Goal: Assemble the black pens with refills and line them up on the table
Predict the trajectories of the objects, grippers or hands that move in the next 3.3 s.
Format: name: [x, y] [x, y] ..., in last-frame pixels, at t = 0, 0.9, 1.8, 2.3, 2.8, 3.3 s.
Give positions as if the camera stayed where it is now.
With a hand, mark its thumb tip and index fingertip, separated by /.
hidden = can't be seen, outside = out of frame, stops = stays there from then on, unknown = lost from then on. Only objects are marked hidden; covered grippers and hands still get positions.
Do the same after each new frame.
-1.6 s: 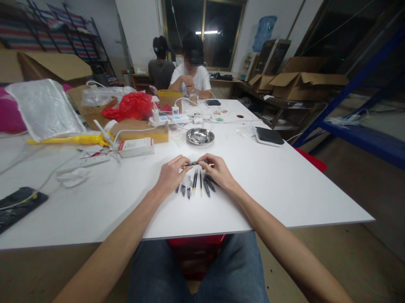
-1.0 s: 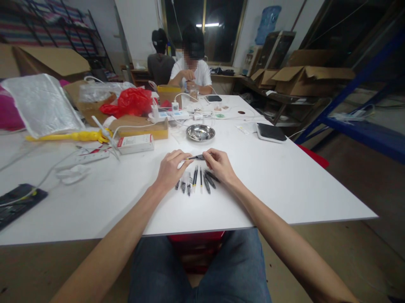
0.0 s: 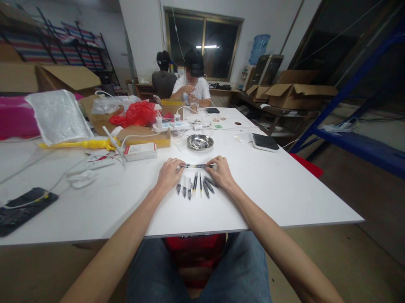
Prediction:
clear pen barrel with black grip: [178, 187] [178, 183] [178, 166] [186, 171] stops
black pen refill: [201, 183] [201, 186] [206, 172] [204, 161] stops
left hand: [183, 168]/[186, 167] [180, 171]/[177, 174] [183, 163]/[182, 163] [190, 167]/[192, 171] stops
right hand: [207, 168]/[206, 167] [200, 173]/[203, 177] [207, 161]/[207, 166] [211, 153]/[211, 157] stops

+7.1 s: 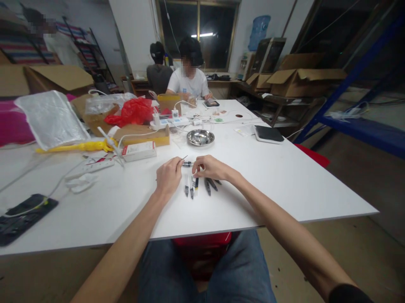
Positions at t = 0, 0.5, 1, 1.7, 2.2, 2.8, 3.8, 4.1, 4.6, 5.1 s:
clear pen barrel with black grip: [175, 166] [175, 167] [177, 169] [181, 170] [182, 171] [177, 172] [175, 172] [178, 172] [178, 168] [183, 168]
black pen cap: [217, 181] [217, 181] [217, 181] [217, 181] [217, 181] [217, 181] [201, 160] [201, 162] stops
left hand: [182, 161]/[183, 165] [183, 162]/[184, 166] [184, 164]/[185, 168] [188, 166]/[188, 170] [193, 169]/[193, 167] [192, 167]/[193, 168] [190, 168]/[190, 171] [193, 166]/[192, 170] [193, 163]/[193, 168] [197, 168]/[197, 156]
right hand: [195, 177]/[194, 175] [191, 179]/[193, 176] [191, 177]/[192, 176] [196, 162]/[197, 156] [191, 165]/[196, 167] [213, 168]/[213, 167] [202, 157]/[201, 159] [201, 158]/[200, 160] [202, 159]/[201, 160] [200, 163]/[200, 161]

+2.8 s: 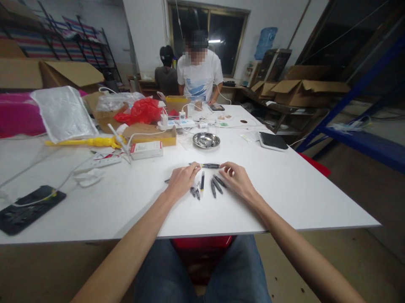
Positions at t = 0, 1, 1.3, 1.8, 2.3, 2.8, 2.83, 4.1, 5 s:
clear pen barrel with black grip: [184, 173] [182, 172] [185, 172] [185, 168] [190, 169] [194, 170] [195, 168] [202, 165] [201, 167]
black pen cap: [220, 181] [209, 162] [208, 163] [210, 163] [209, 165] [208, 169] [208, 168] stops
left hand: [199, 168]/[199, 169] [196, 168]/[196, 172] [200, 167]/[199, 171] [200, 164]/[199, 169] [204, 169]/[204, 157] [202, 172]/[208, 155] [203, 172]/[209, 155] [201, 167]/[200, 168] [202, 168]/[199, 168]
right hand: [219, 170]/[218, 170] [209, 159]/[208, 161] [208, 160]/[206, 162] [209, 161]/[208, 162] [207, 164]/[207, 163] [203, 171]/[200, 171] [203, 170]/[201, 170] [216, 154]/[218, 172] [209, 160]/[211, 176]

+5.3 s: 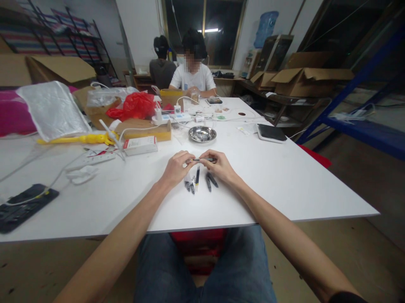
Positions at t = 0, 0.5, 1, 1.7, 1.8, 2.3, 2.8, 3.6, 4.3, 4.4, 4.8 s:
black pen refill: [197, 176] [197, 176] [197, 176] [197, 176] [197, 176] [197, 176] [197, 176] [197, 176] [197, 176] [197, 176] [202, 182]
left hand: [197, 161]/[196, 161] [197, 160]/[195, 162] [199, 161]/[195, 164] [186, 159]/[187, 161] [184, 158]/[185, 159] [185, 159]/[190, 151] [188, 163]/[190, 159] [182, 157]/[184, 158] [185, 169]/[179, 180] [185, 168]/[179, 179] [180, 166]/[178, 173]
right hand: [199, 160]/[199, 160] [204, 152]/[206, 167] [204, 154]/[208, 168] [207, 162]/[206, 160] [208, 161]/[207, 160] [208, 164]/[206, 156] [208, 163]/[204, 158] [198, 166]/[202, 172] [193, 171]/[202, 175] [192, 171]/[201, 175] [197, 171]/[202, 175]

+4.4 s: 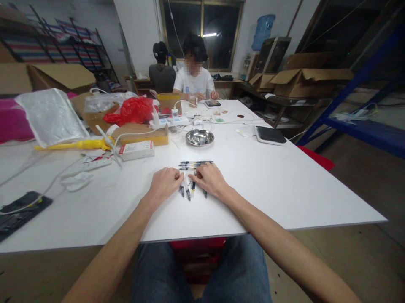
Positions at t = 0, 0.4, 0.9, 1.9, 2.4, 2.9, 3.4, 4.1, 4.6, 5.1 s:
clear pen barrel with black grip: [182, 189] [180, 185] [175, 187] [185, 167] [184, 166] [184, 167] [186, 167] [181, 164] stops
black pen refill: [194, 184] [194, 178] [197, 173] [203, 155] [204, 154] [196, 161] hidden hidden hidden hidden
black pen refill: [192, 184] [198, 188] [199, 185] [199, 178] stops
left hand: [182, 173]/[176, 184] [177, 171]/[175, 178] [179, 175]/[177, 179] [194, 163]/[195, 164] [195, 165]/[194, 167] [195, 165]/[196, 168] [194, 164]/[195, 168] [188, 162]/[189, 166] [186, 164]/[188, 169] [187, 164]/[188, 170]
right hand: [189, 176]/[199, 180] [195, 176]/[200, 180] [198, 173]/[201, 178] [207, 153]/[209, 154] [208, 152]/[209, 153] [195, 164]/[196, 166] [193, 165]/[196, 172] [190, 185]/[193, 184] [203, 162]/[201, 163] [202, 162]/[201, 163]

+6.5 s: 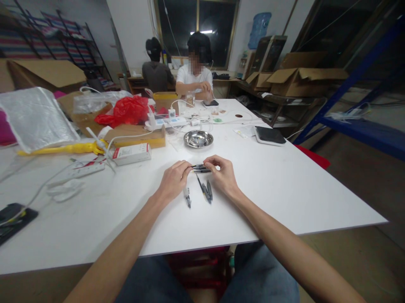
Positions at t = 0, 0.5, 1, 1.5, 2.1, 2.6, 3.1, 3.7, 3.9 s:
clear pen barrel with black grip: [185, 169] [184, 169] [184, 171] [186, 172] [182, 175] [180, 175] [181, 177] [178, 174] [176, 174]
black pen cap: [209, 189] [209, 189] [209, 189] [209, 189] [209, 189] [209, 189] [208, 187] [210, 165] [200, 164]
left hand: [191, 167]/[193, 171] [189, 167]/[192, 170] [190, 168]/[192, 172] [192, 169]/[194, 171] [199, 173]/[198, 174] [196, 171]/[199, 171] [197, 174]/[199, 176] [193, 175]/[194, 176] [192, 173]/[192, 175]
right hand: [206, 164]/[203, 164] [209, 160]/[206, 160] [204, 163]/[202, 164] [202, 166]/[199, 167] [197, 172]/[202, 174] [206, 158]/[199, 169] [213, 191]/[216, 192] [207, 173]/[208, 171] [203, 162]/[202, 160]

